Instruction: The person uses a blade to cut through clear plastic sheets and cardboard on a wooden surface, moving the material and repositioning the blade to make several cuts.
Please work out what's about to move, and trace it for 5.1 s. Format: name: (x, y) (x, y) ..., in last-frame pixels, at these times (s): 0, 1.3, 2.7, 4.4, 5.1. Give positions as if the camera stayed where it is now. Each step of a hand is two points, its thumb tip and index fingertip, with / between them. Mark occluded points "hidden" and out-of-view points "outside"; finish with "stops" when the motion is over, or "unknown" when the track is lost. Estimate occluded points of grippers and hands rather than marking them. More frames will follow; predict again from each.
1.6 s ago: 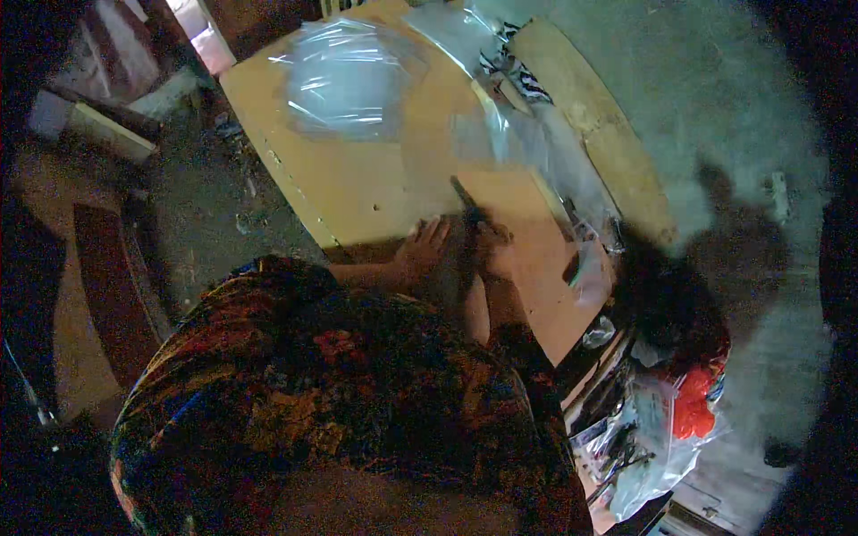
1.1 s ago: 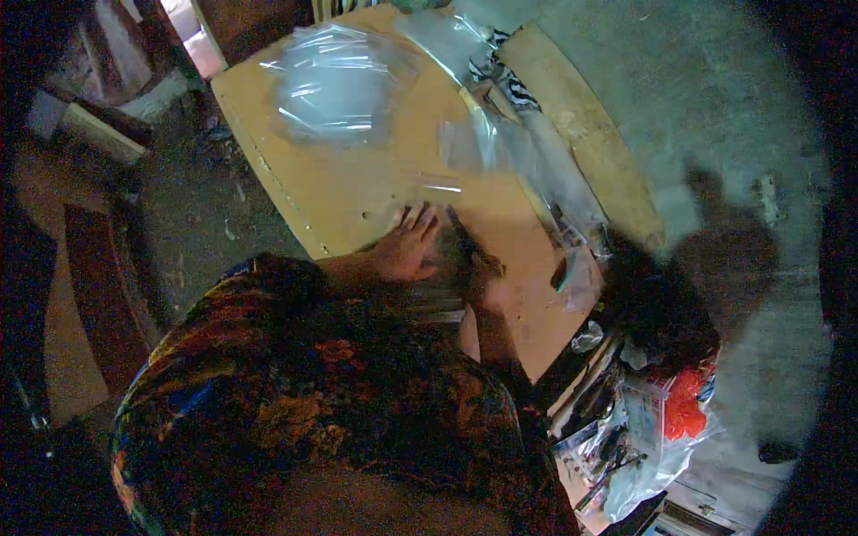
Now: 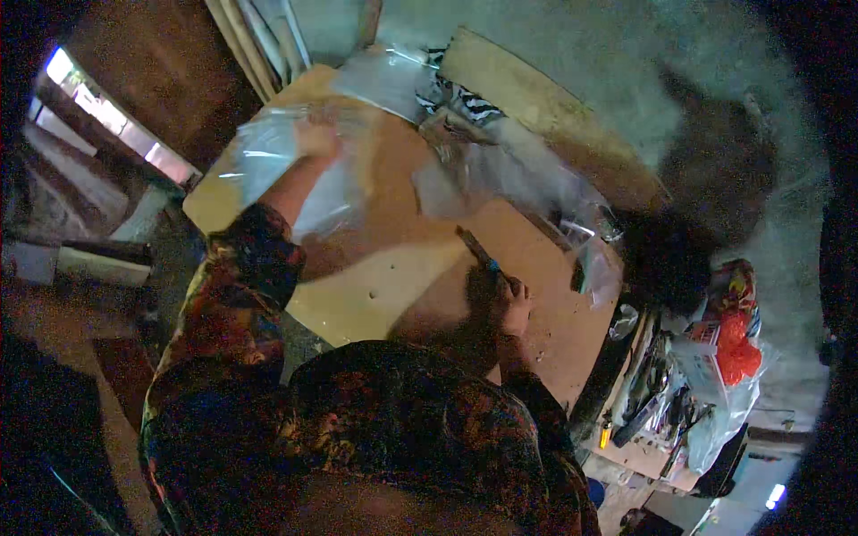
knife with blue band: (488, 261) (486, 262) (475, 320) (483, 332) (477, 334)
clear plastic sheet: hidden (446, 177) (413, 224) (417, 255) (418, 261)
left hand: (340, 127)/(337, 106) (422, 153)/(421, 160) (438, 273)/(434, 262) (445, 297)/(443, 288) (440, 289)/(441, 281)
right hand: (503, 294)/(505, 277) (499, 294)/(500, 279) (499, 349)/(496, 337) (501, 364)/(498, 350) (492, 356)/(488, 341)

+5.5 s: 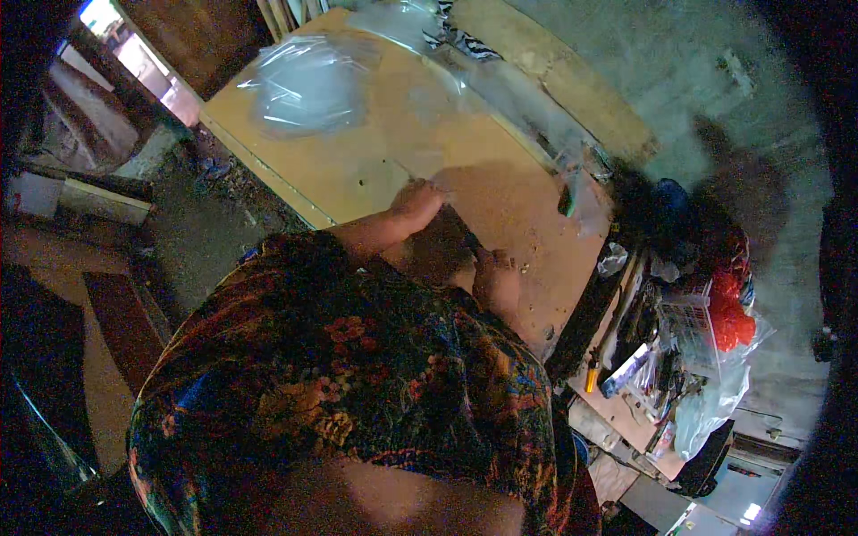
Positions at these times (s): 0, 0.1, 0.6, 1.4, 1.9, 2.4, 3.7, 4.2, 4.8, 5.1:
knife with blue band: (468, 239) (476, 241) (472, 241) (472, 205) (468, 181) (474, 194) (484, 196) (481, 191) (465, 212) (465, 224)
clear plastic sheet: (416, 167) (423, 169) (420, 168) (422, 178) (432, 195) (437, 211) hidden hidden hidden hidden
clear plastic sheet: hidden hidden hidden hidden hidden hidden (450, 109) (413, 43) (410, 122) (407, 128)
left hand: (436, 200)/(433, 198) (439, 205)/(434, 203) (446, 213)/(437, 180) (442, 226)/(435, 178) (455, 252)/(456, 239) (442, 218)/(440, 171) (421, 90)/(414, 82) (410, 8)/(403, 8) (432, 172)/(431, 173) (439, 186)/(439, 188)
right hand: (483, 265)/(480, 251) (487, 266)/(484, 252) (481, 271)/(483, 255) (483, 229)/(482, 216) (479, 201)/(479, 194) (482, 214)/(483, 205) (499, 223)/(505, 212) (494, 223)/(498, 210) (485, 241)/(483, 226) (481, 259)/(482, 240)

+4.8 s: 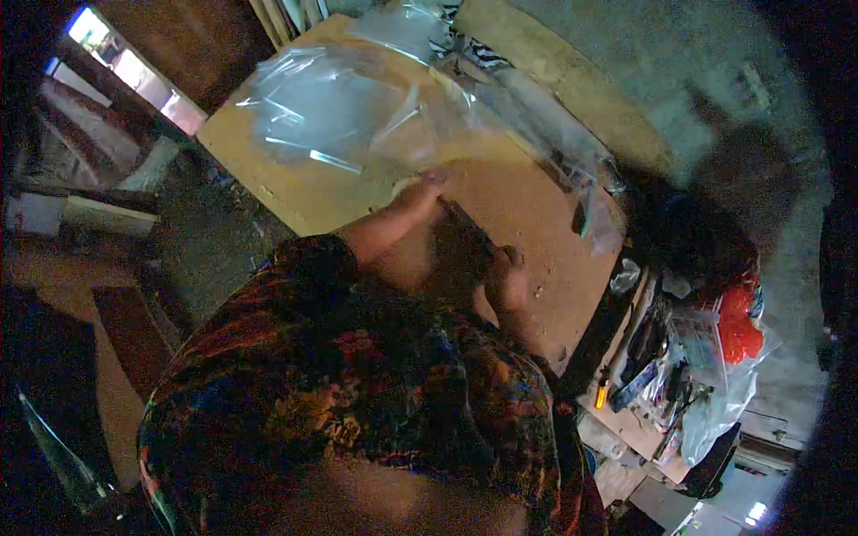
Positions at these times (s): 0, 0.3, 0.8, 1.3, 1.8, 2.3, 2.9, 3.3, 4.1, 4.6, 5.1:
knife with blue band: (477, 233) (478, 247) (490, 252) (492, 258) (493, 244) (483, 188) (488, 216) (484, 191) (500, 202) stops
clear plastic sheet: (418, 137) (415, 143) (428, 168) (432, 185) (432, 192) (442, 193) (452, 239) (455, 227) (339, 101) hidden hidden
clear plastic sheet: hidden hidden hidden hidden hidden hidden (453, 118) (453, 118) (453, 118) (457, 114) (384, 134)
left hand: (442, 189)/(441, 189) (449, 203)/(449, 204) (457, 226)/(454, 220) (460, 244)/(448, 198) (464, 251)/(450, 198) (463, 230)/(463, 207) (481, 271)/(478, 249) (453, 253)/(458, 213) (344, 59)/(336, 44) (452, 123)/(444, 107) (383, 95)/(384, 85)
right hand: (497, 263)/(495, 247) (493, 283)/(495, 263) (505, 287)/(503, 267) (499, 291)/(498, 271) (504, 276)/(502, 256) (490, 209)/(490, 196) (503, 240)/(501, 229) (491, 210)/(499, 201) (514, 237)/(515, 219) (512, 241)/(514, 223) (508, 233)/(513, 217)

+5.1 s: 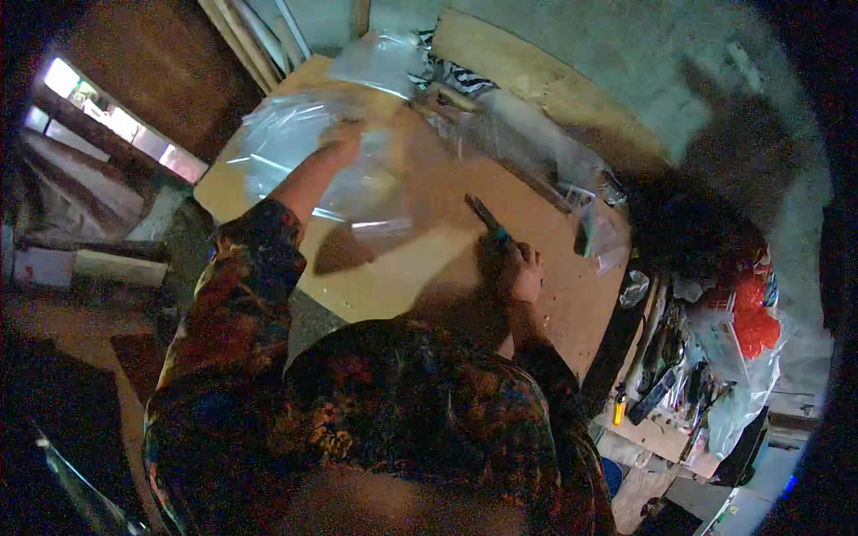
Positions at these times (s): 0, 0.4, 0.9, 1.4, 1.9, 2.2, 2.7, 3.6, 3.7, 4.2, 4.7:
knife with blue band: (495, 229) (492, 226) (500, 225) (503, 242) (481, 299) (485, 299) (486, 285) (480, 255) (478, 243) (469, 211) (475, 219)
clear plastic sheet: (370, 181) (343, 186) (341, 191) (377, 185) (391, 201) (397, 202) (403, 226) (399, 222) (407, 223) (433, 243) (442, 261)
left hand: (364, 139)/(363, 129) (352, 223)/(356, 205) (338, 227)/(344, 205) (419, 211)/(410, 208) (433, 241)/(443, 247) (447, 252)/(446, 252) (454, 269)/(447, 271) (455, 285)/(433, 234) (455, 285)/(438, 238) (475, 314)/(479, 295) (452, 263)/(445, 229)
right hand: (509, 261)/(511, 244) (508, 258)/(508, 240) (511, 256)/(517, 238) (518, 266)/(523, 258) (509, 329)/(505, 317) (506, 325)/(498, 311) (500, 315)/(500, 297) (495, 286)/(495, 271) (496, 268)/(495, 256) (484, 232)/(479, 221) (485, 239)/(479, 229)

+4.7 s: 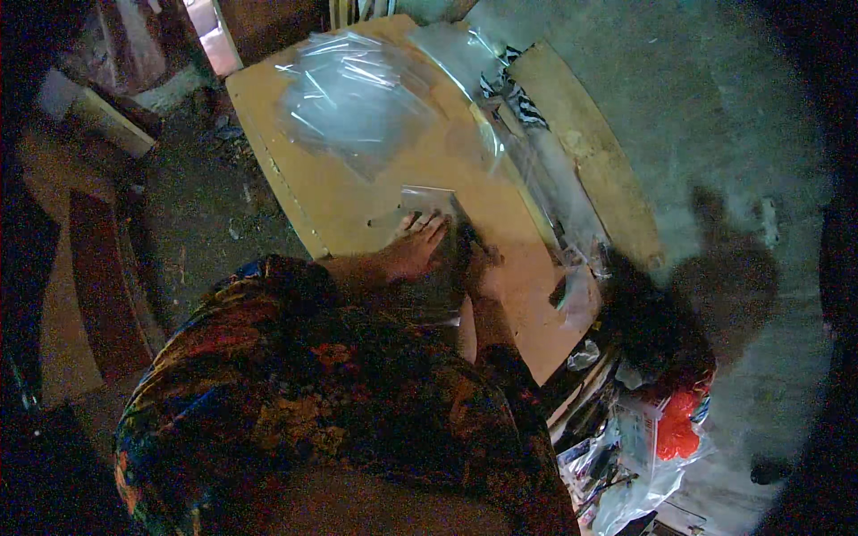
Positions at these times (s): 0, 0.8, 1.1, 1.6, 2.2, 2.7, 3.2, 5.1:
knife with blue band: (471, 230) (462, 221) (464, 222) (455, 200) (472, 238) (474, 241) (476, 242) (466, 293)
clear plastic sheet: (430, 255) (422, 246) (424, 249) (422, 249) (349, 105) hidden hidden hidden
clear plastic sheet: hidden hidden hidden hidden hidden (468, 145) (464, 106) (426, 213)
left hand: (436, 261)/(444, 227) (423, 253)/(431, 196) (425, 260)/(428, 196) (422, 244)/(430, 198) (352, 74)/(355, 67) (456, 154)/(459, 144) (459, 61)/(460, 46) (440, 288)/(443, 231)
right hand: (471, 252)/(469, 241) (464, 239)/(466, 226) (467, 245)/(469, 230) (457, 222)/(462, 212) (479, 273)/(485, 257) (483, 281)/(488, 263) (484, 279)/(490, 263) (469, 328)/(475, 309)

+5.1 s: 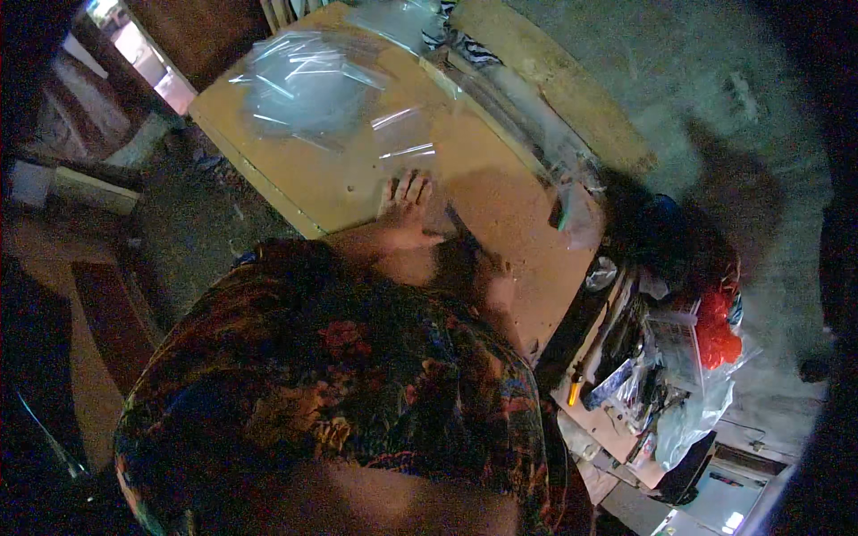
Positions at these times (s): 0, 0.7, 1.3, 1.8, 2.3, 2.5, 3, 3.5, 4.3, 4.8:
knife with blue band: (468, 239) (456, 176) (477, 236) (477, 220) (476, 182) (471, 191) (474, 197) (472, 197) (463, 221) (465, 235)
clear plastic sheet: (408, 167) (413, 178) (438, 244) (444, 235) (424, 211) (341, 101) hidden hidden hidden hidden
clear plastic sheet: hidden hidden hidden hidden hidden hidden (456, 106) (449, 83) (398, 127) (403, 136)
left hand: (439, 237)/(429, 181) (438, 227)/(434, 197) (462, 292)/(455, 293) (445, 240)/(447, 211) (400, 209)/(406, 197) (329, 74)/(327, 70) (426, 97)/(424, 86) (415, 54)/(420, 44) (423, 178)/(423, 181) (431, 188)/(430, 189)
right hand: (479, 273)/(480, 252) (467, 196)/(469, 185) (488, 260)/(488, 252) (488, 249)/(489, 236) (489, 208)/(493, 194) (484, 224)/(487, 207) (482, 227)/(485, 213) (478, 229)/(484, 212) (476, 258)/(477, 239) (475, 265)/(475, 245)

